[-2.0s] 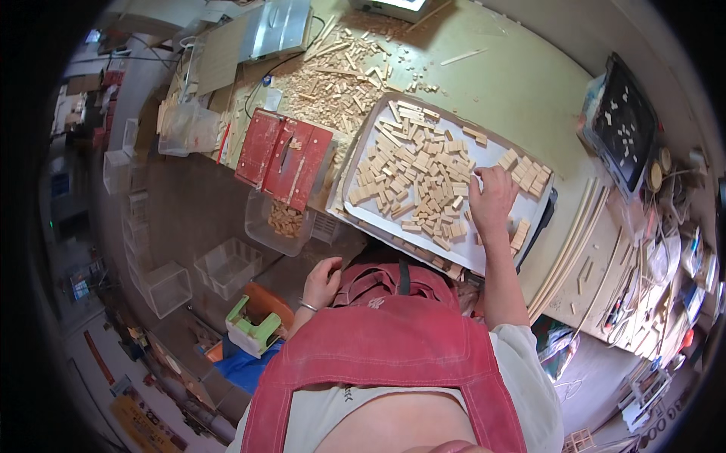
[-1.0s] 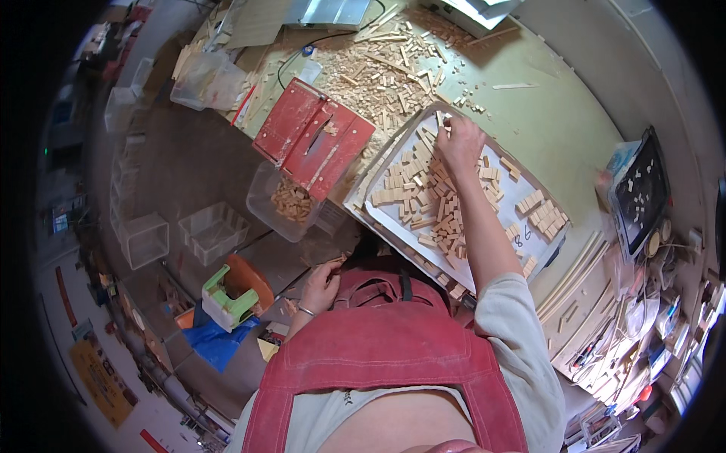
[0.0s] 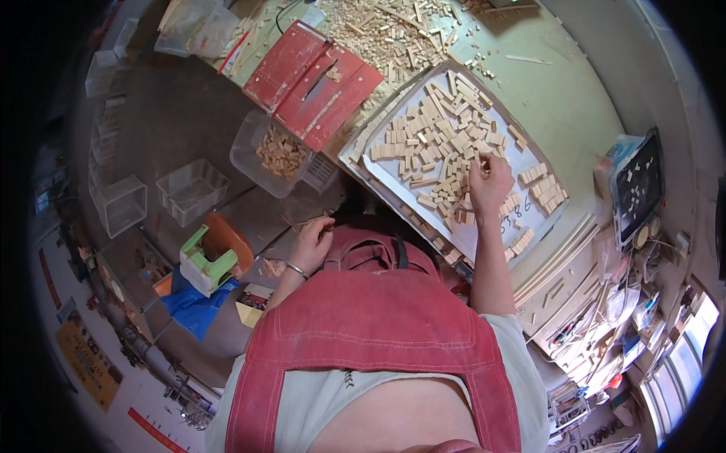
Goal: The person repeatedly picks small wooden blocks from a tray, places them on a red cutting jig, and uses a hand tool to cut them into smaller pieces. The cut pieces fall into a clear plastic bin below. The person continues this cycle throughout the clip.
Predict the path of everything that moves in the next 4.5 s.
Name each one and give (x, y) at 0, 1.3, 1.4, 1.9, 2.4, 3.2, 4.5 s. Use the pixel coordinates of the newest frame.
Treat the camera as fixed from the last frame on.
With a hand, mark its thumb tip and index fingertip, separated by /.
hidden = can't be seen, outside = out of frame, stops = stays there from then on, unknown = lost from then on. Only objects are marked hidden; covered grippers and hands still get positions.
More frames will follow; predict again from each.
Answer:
small thin wooden offcut: (482, 163) (473, 159) (466, 171) (452, 191) (481, 136) (520, 50) (520, 50)
right hand: (476, 165)/(479, 159) (466, 161)/(469, 163) (462, 171)/(462, 174) (458, 192)/(460, 201) (567, 130)/(559, 114) (498, 175)/(502, 171) (501, 167)/(503, 163)

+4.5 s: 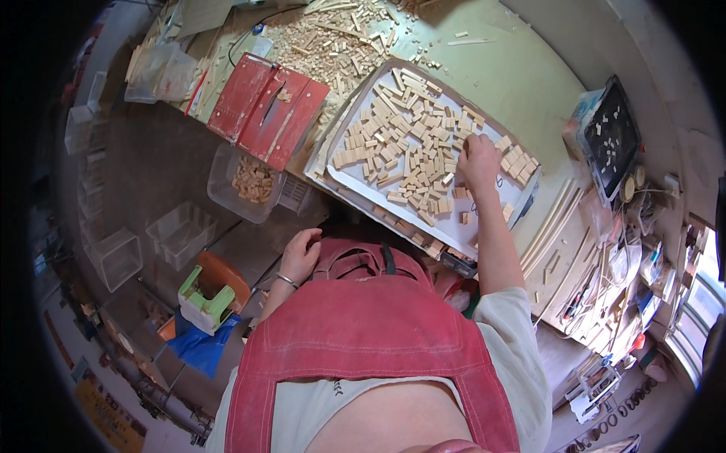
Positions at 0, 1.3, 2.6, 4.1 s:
bunch of small wooden blocks: (465, 148) (458, 158) (263, 137) (267, 133)
left hand: (317, 244)/(318, 231) (312, 244)/(313, 231) (253, 149)/(255, 124) (261, 138)/(266, 121)
right hand: (466, 151)/(467, 147) (452, 169)/(465, 147) (274, 154)/(284, 137) (274, 156)/(273, 135)

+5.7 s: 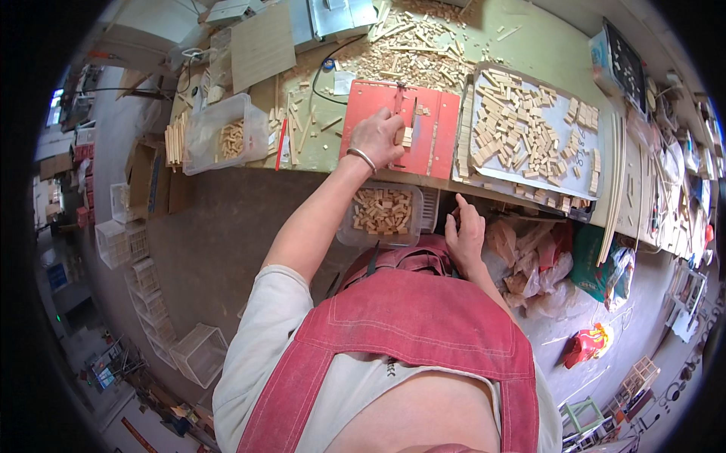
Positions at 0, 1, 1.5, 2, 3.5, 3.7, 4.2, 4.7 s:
bunch of small wooden blocks: (405, 137) (407, 126) (379, 169) hidden hidden hidden hidden hidden
bunch of small wooden blocks: hidden hidden hidden hidden (555, 134) (545, 147) (422, 169) (425, 169)
left hand: (396, 145)/(398, 128) (400, 136)/(400, 117) (366, 180)/(386, 164) (369, 229)/(363, 217) (388, 276)/(381, 270) (381, 259)/(373, 251) (393, 186)/(390, 165) (402, 180)/(403, 168)
right hand: (450, 217)/(456, 196) (460, 226)/(468, 206) (456, 222)/(462, 202) (513, 208)/(519, 194) (555, 144)/(552, 127) (545, 157)/(542, 139) (430, 181)/(432, 163) (429, 181)/(435, 165)

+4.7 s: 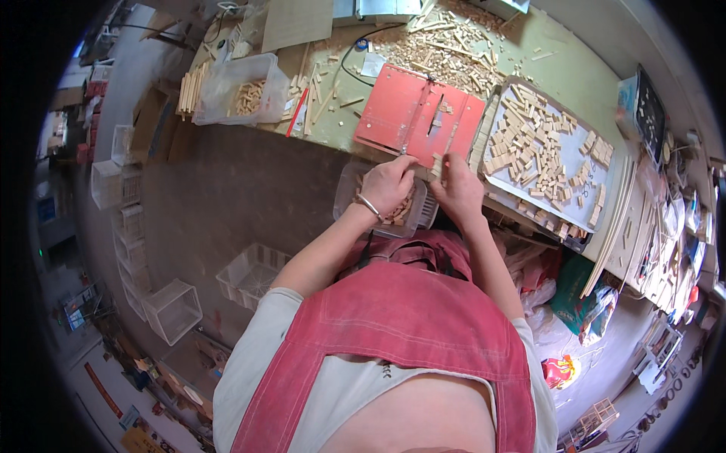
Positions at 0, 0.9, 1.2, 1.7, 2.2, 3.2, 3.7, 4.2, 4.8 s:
bunch of small wooden blocks: (437, 165) (424, 153) (421, 149) (418, 149) (418, 148) (421, 134) (424, 125) (425, 116) (406, 192)
left hand: (412, 172)/(415, 160) (415, 162)/(418, 136) (413, 157)/(417, 138) (409, 155)/(414, 137) (410, 155)/(414, 137) (412, 140)/(417, 123) (416, 134)/(419, 114) (418, 123)/(421, 106) (383, 211)/(387, 191)
right hand: (438, 178)/(447, 164) (432, 170)/(439, 164) (428, 161)/(432, 156) (423, 156)/(427, 156) (423, 153)/(428, 154) (454, 197)/(455, 191) (464, 209)/(466, 204) (478, 215)/(480, 210) (543, 219)/(545, 215)

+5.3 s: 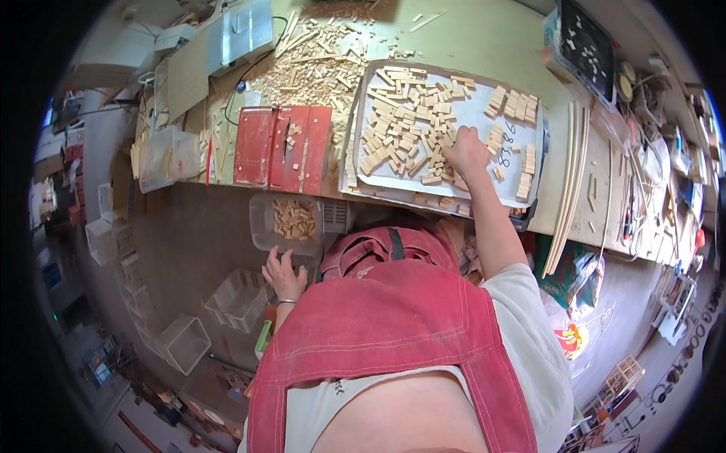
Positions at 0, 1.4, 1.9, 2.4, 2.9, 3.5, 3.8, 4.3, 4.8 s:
bunch of small wooden blocks: (449, 142) (452, 135) (334, 190) (304, 174) (295, 170) (293, 172) (291, 171) (288, 171) (290, 162)
left hand: (302, 268)/(290, 251) (308, 274)/(297, 257) (283, 240)/(271, 222) (271, 238)/(263, 221) (263, 228)/(256, 210) (291, 178)/(289, 161) (290, 177)/(289, 161) (289, 178)/(286, 160) (285, 171)/(284, 153)
right hand: (447, 148)/(461, 139) (447, 145)/(456, 129) (329, 198)/(327, 178) (307, 182)/(308, 167) (301, 176)/(303, 162) (302, 178)/(303, 168) (300, 177)/(303, 176) (295, 177)/(296, 172) (319, 189)/(321, 177)

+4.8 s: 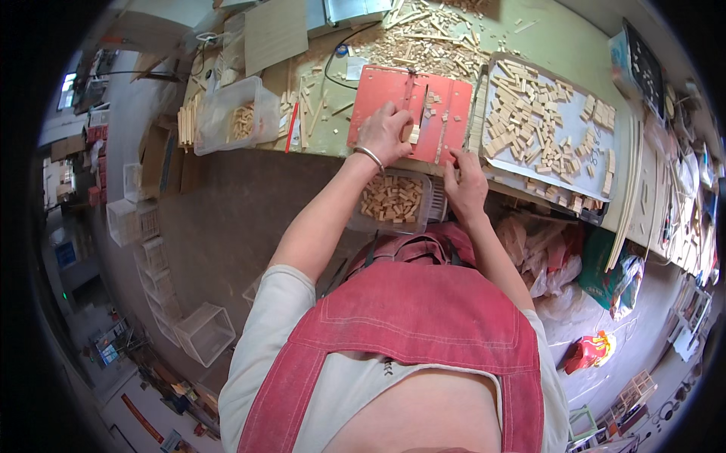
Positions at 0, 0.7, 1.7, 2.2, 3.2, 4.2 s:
bunch of small wooden blocks: (412, 134) (415, 118) (405, 149) hidden hidden hidden
left hand: (405, 142)/(406, 123) (407, 129)/(409, 109) (400, 158)/(399, 135) (377, 222)/(372, 198) (393, 274)/(379, 262) (400, 274)/(387, 261)
right hand: (446, 165)/(449, 153) (488, 199)/(492, 189) (503, 213)/(504, 206) (554, 200)/(556, 195) (561, 143)/(561, 140) (567, 144)/(564, 137)

